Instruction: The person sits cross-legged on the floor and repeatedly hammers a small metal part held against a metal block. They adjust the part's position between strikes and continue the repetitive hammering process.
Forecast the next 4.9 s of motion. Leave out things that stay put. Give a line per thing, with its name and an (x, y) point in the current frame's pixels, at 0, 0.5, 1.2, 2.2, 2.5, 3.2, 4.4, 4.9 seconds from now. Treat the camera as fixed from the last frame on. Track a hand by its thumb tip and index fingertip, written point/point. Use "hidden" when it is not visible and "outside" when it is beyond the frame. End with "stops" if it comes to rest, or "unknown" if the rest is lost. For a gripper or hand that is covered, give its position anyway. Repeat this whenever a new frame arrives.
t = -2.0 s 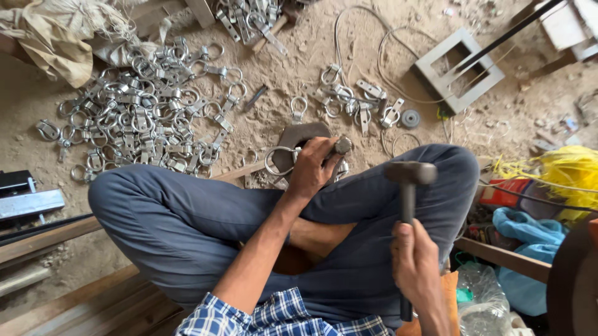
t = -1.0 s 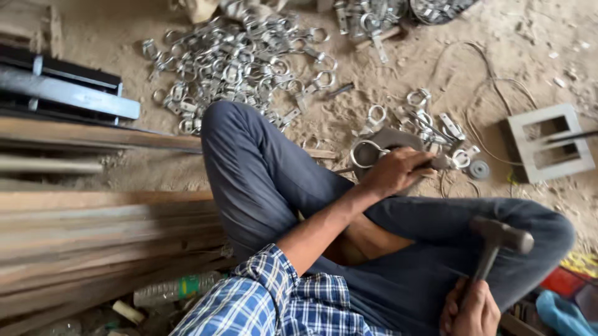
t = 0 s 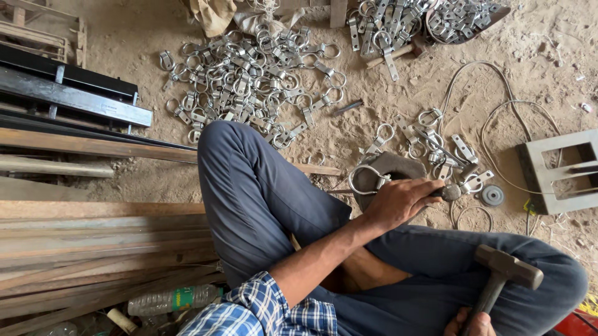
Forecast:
steel hammer with dark handle: (493, 289) (495, 289) (488, 280) (481, 278) (506, 289) (547, 318) (522, 325) (507, 313)
steel bolt punch: (442, 193) (437, 188) (448, 199) (438, 193) (437, 201) (432, 196) (414, 201) (430, 208)
metal ring with hinged strap: (382, 182) (382, 183) (382, 182) (378, 180) (383, 186) (385, 189) (406, 186) (390, 183)
left hand: (439, 203)/(442, 184) (438, 199)/(438, 181) (440, 207)/(443, 187) (435, 201)/(436, 185) (438, 207)/(440, 192) (437, 203)/(434, 188) (431, 208)/(431, 197) (430, 211)/(442, 198)
right hand: (486, 298)/(459, 299) (489, 299)/(463, 303) (484, 295)/(458, 298) (479, 297)/(454, 302) (494, 311)/(471, 320) outside/(499, 334) outside (491, 325)/(466, 333)

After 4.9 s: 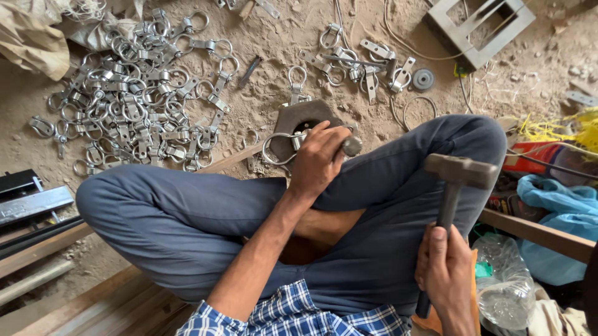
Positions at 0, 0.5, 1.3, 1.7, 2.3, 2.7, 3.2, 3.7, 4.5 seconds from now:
steel hammer with dark handle: (448, 207) (560, 314) (441, 206) (434, 201) (429, 208) (411, 194) (415, 176) (416, 191) (372, 127)
steel bolt punch: (345, 146) (348, 144) (311, 137) (320, 134) (344, 132) (346, 135) (345, 136) (342, 124) (265, 133)
metal ring with hinged strap: (297, 143) (300, 146) (299, 140) (301, 139) (296, 143) (298, 147) (297, 150) (293, 144) (312, 141)
left hand: (348, 147)/(349, 131) (348, 151)/(349, 135) (332, 136)/(326, 126) (340, 133)/(334, 123) (347, 137)/(343, 117) (351, 139)/(349, 120) (358, 140)/(356, 120) (345, 133)/(342, 121) (272, 139)/(280, 141)
right hand: (438, 227)/(424, 243) (447, 253)/(450, 254) (445, 222)/(420, 241) (440, 218)/(416, 237) (439, 220)/(413, 240) (415, 214)/(402, 231) (421, 189)/(407, 202) (399, 205)/(389, 207) (353, 143)/(355, 139)

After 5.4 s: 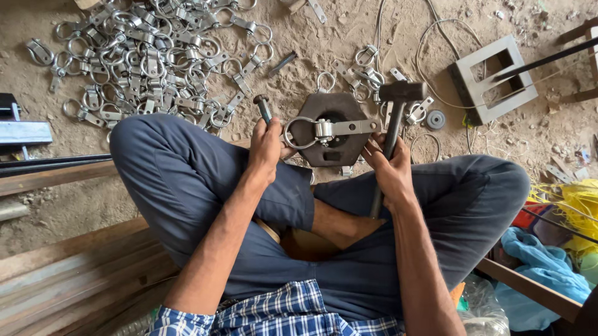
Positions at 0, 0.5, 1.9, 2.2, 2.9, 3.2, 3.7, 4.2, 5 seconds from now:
steel hammer with dark handle: (392, 131) (387, 138) (453, 210) (444, 203) (405, 160) outside (435, 225) (457, 225) (568, 201)
steel bolt punch: (265, 111) (262, 109) (354, 113) (357, 113) (363, 120) (374, 126) (364, 119) (350, 113) (368, 129)
metal ring with hinged strap: (323, 131) (324, 132) (338, 123) (324, 122) (320, 127) (322, 130) (321, 131) (326, 123) (318, 129)
left hand: (274, 119)/(280, 123) (273, 117)/(279, 120) (371, 118)/(369, 114) (373, 120)/(366, 114) (365, 129)/(367, 111) (374, 134)/(372, 120) (371, 125)/(368, 115) (365, 117)/(365, 113) (368, 135)/(368, 118)
right hand: (374, 154)/(377, 141) (372, 159)/(375, 148) (430, 245)/(431, 230) (436, 230)/(425, 224) (397, 181)/(405, 194) (400, 183)/(406, 187) (442, 244)/(412, 240) (461, 233)/(439, 215) (484, 228)/(489, 222)

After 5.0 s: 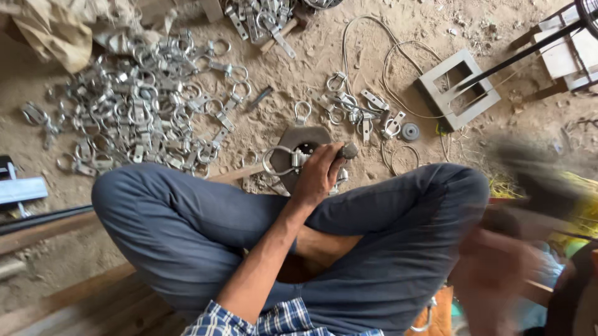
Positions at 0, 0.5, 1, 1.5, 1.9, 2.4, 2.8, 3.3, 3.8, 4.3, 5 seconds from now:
steel hammer with dark handle: (523, 205) (437, 216) (426, 229) (426, 230) (402, 217) (392, 192) (426, 240) (433, 226) (430, 225) (425, 225) (393, 197)
steel bolt punch: (343, 155) (341, 150) (319, 144) (329, 147) (342, 156) (338, 163) (320, 151) (325, 165) (327, 162) (337, 165) (346, 162)
metal ring with hinged strap: (297, 160) (298, 161) (304, 156) (304, 155) (298, 157) (301, 165) (307, 159) (319, 150) (317, 149) (308, 155) (313, 158)
left hand: (343, 160)/(342, 145) (343, 156)/(341, 147) (332, 148)/(332, 143) (341, 153)/(339, 146) (344, 162)/(344, 146) (342, 162)/(340, 147) (331, 155)/(330, 146) (342, 164)/(338, 153) (342, 164)/(339, 152) (343, 169)/(346, 153) (346, 173)/(344, 160)
right hand: (455, 238)/(460, 231) (438, 223)/(423, 239) (440, 233)/(413, 242) (436, 231)/(411, 241) (405, 224)/(397, 235) (388, 202)/(384, 206) (435, 247)/(411, 250) (444, 230)/(417, 238) (441, 227)/(413, 237) (426, 231)/(409, 238) (389, 220)/(394, 228)

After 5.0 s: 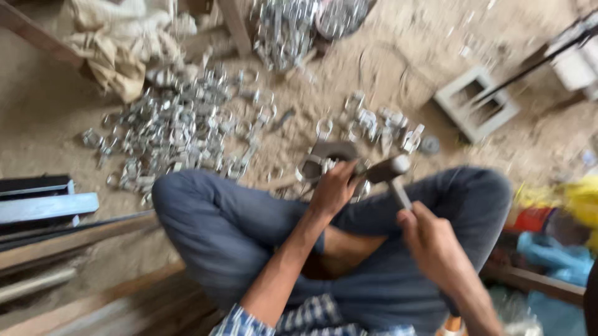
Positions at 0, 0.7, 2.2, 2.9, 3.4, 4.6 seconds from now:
steel hammer with dark handle: (401, 198) (433, 221) (427, 214) (422, 216) (424, 217) (421, 235)
steel bolt punch: (357, 171) (334, 161) (363, 165) (360, 165) (361, 165) (360, 174)
left hand: (358, 181)/(355, 169) (348, 163)/(348, 157) (361, 174)/(362, 158) (367, 174)/(369, 158) (371, 171)/(370, 160) (364, 181)/(362, 163)
right hand: (398, 219)/(404, 227) (439, 226)/(420, 240) (431, 228)/(420, 235) (423, 230)/(420, 244) (425, 230)/(422, 243) (422, 254)/(417, 260)

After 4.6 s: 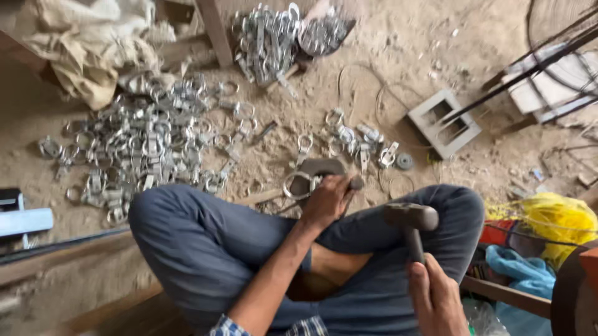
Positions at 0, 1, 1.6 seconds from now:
steel bolt punch: (351, 185) (337, 173) (337, 168)
left hand: (356, 192)/(353, 174) (352, 177)/(346, 171) (353, 172)/(345, 165)
right hand: (417, 265)/(411, 272) (432, 252)/(410, 263) (432, 248)/(410, 261)

